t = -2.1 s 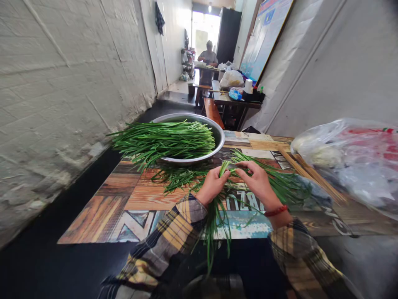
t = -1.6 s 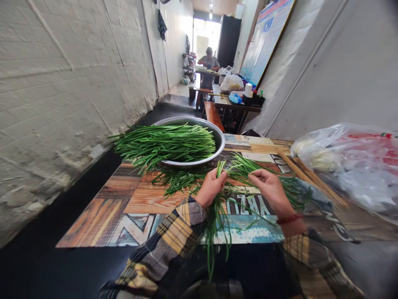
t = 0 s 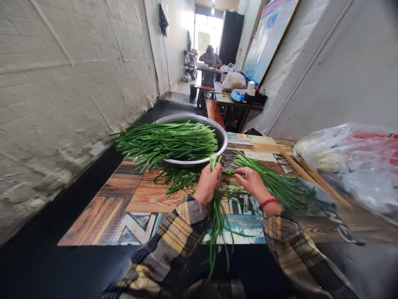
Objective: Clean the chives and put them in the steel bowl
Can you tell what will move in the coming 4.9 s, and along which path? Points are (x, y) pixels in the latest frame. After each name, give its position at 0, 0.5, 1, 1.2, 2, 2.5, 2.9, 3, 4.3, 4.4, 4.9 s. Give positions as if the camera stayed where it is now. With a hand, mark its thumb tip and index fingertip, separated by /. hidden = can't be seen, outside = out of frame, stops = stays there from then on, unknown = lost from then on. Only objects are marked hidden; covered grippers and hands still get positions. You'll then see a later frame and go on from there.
left hand: (222, 162)/(221, 169) (225, 165)/(226, 168) (225, 166)/(222, 172) (225, 165)/(222, 170) (228, 168)/(224, 166) (228, 167)/(224, 171) (229, 169)/(228, 171) (231, 170)/(227, 172) (235, 173)/(233, 177) stops
right hand: (236, 174)/(234, 175) (235, 174)/(234, 177) (237, 176)/(236, 180) (241, 171)/(239, 176) (232, 174)/(231, 170) (239, 169)/(232, 170) (231, 174)/(231, 176) (232, 174)/(232, 177) (236, 177)/(231, 182) (237, 176)/(233, 181) (236, 168)/(233, 164)

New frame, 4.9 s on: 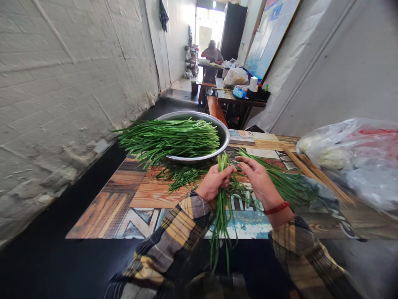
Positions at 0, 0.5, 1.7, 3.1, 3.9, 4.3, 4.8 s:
left hand: (235, 168)/(233, 173) (226, 165)/(226, 163) (224, 160)/(221, 167) (231, 163)/(230, 169) (233, 166)/(229, 173) (230, 165)/(228, 170) (228, 162)/(227, 164)
right hand: (237, 165)/(234, 161) (239, 170)/(237, 168) (235, 175)/(233, 184) (229, 187)/(220, 184) (246, 167)/(244, 164) (238, 161)/(237, 163) (226, 163)/(225, 165)

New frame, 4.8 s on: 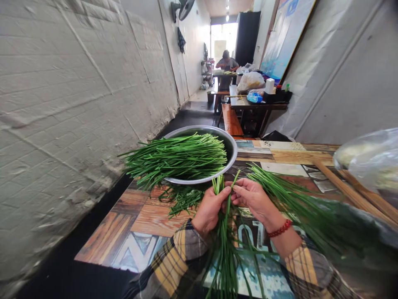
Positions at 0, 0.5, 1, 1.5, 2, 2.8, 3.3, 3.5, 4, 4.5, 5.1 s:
left hand: (233, 187)/(234, 186) (236, 190)/(231, 195) (238, 192)/(232, 197) (239, 192)/(233, 196) (241, 195)/(237, 204) (240, 191)/(239, 197) (241, 192)/(234, 197) (238, 189)/(233, 191) (235, 190)/(229, 191) (234, 189)/(228, 187) (232, 186)/(225, 191)
right hand: (231, 187)/(232, 188) (234, 188)/(236, 190) (236, 188)/(234, 186) (237, 187)/(234, 190) (258, 171)/(253, 181) (265, 173)/(261, 176) (257, 182)/(257, 183) (251, 183)/(250, 183) (239, 192)/(239, 193) (242, 189)/(241, 190) (252, 180)/(250, 179)

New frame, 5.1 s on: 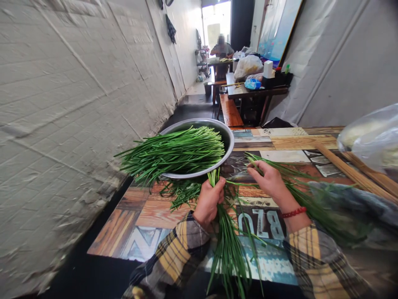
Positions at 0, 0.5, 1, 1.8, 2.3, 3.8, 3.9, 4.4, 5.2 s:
left hand: (228, 178)/(222, 183) (228, 177)/(228, 182) (238, 186)/(234, 188) (240, 187)/(235, 189) (237, 183)/(235, 190) (237, 186)/(233, 190) (237, 186)/(232, 191) (236, 187)/(231, 190) (239, 186)/(238, 186)
right hand: (249, 169)/(248, 168) (236, 180)/(235, 183) (232, 180)/(231, 181) (232, 180)/(227, 178) (240, 172)/(237, 177) (243, 170)/(241, 173) (250, 165)/(249, 170) (240, 173)/(241, 177) (237, 175)/(238, 184)

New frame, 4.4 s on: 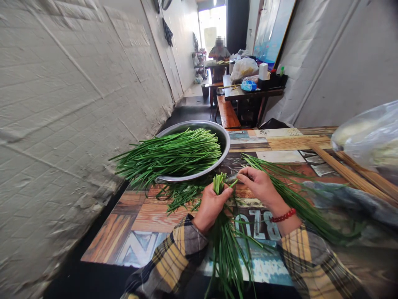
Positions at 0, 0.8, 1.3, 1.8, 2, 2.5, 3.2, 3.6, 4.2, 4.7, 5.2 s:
right hand: (237, 175)/(238, 179) (234, 177)/(234, 186) (232, 179)/(232, 177) (245, 168)/(245, 181) (234, 175)/(236, 186) (245, 169)/(245, 178) (259, 168)/(259, 172) (256, 174)/(253, 174) (236, 188)/(238, 185) (231, 186)/(230, 188) (236, 181)/(239, 186)

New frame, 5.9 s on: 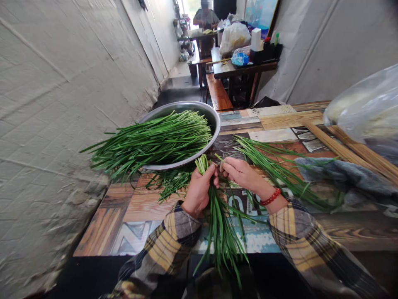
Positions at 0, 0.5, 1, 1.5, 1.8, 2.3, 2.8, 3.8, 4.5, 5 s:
right hand: (223, 165)/(223, 174) (217, 173)/(220, 177) (218, 173)/(223, 181) (220, 170)/(220, 179) (222, 168)/(224, 175) (225, 162)/(225, 167) (226, 162)/(224, 161) (226, 170)/(225, 172) (227, 166)/(230, 171) (221, 172)/(225, 179)

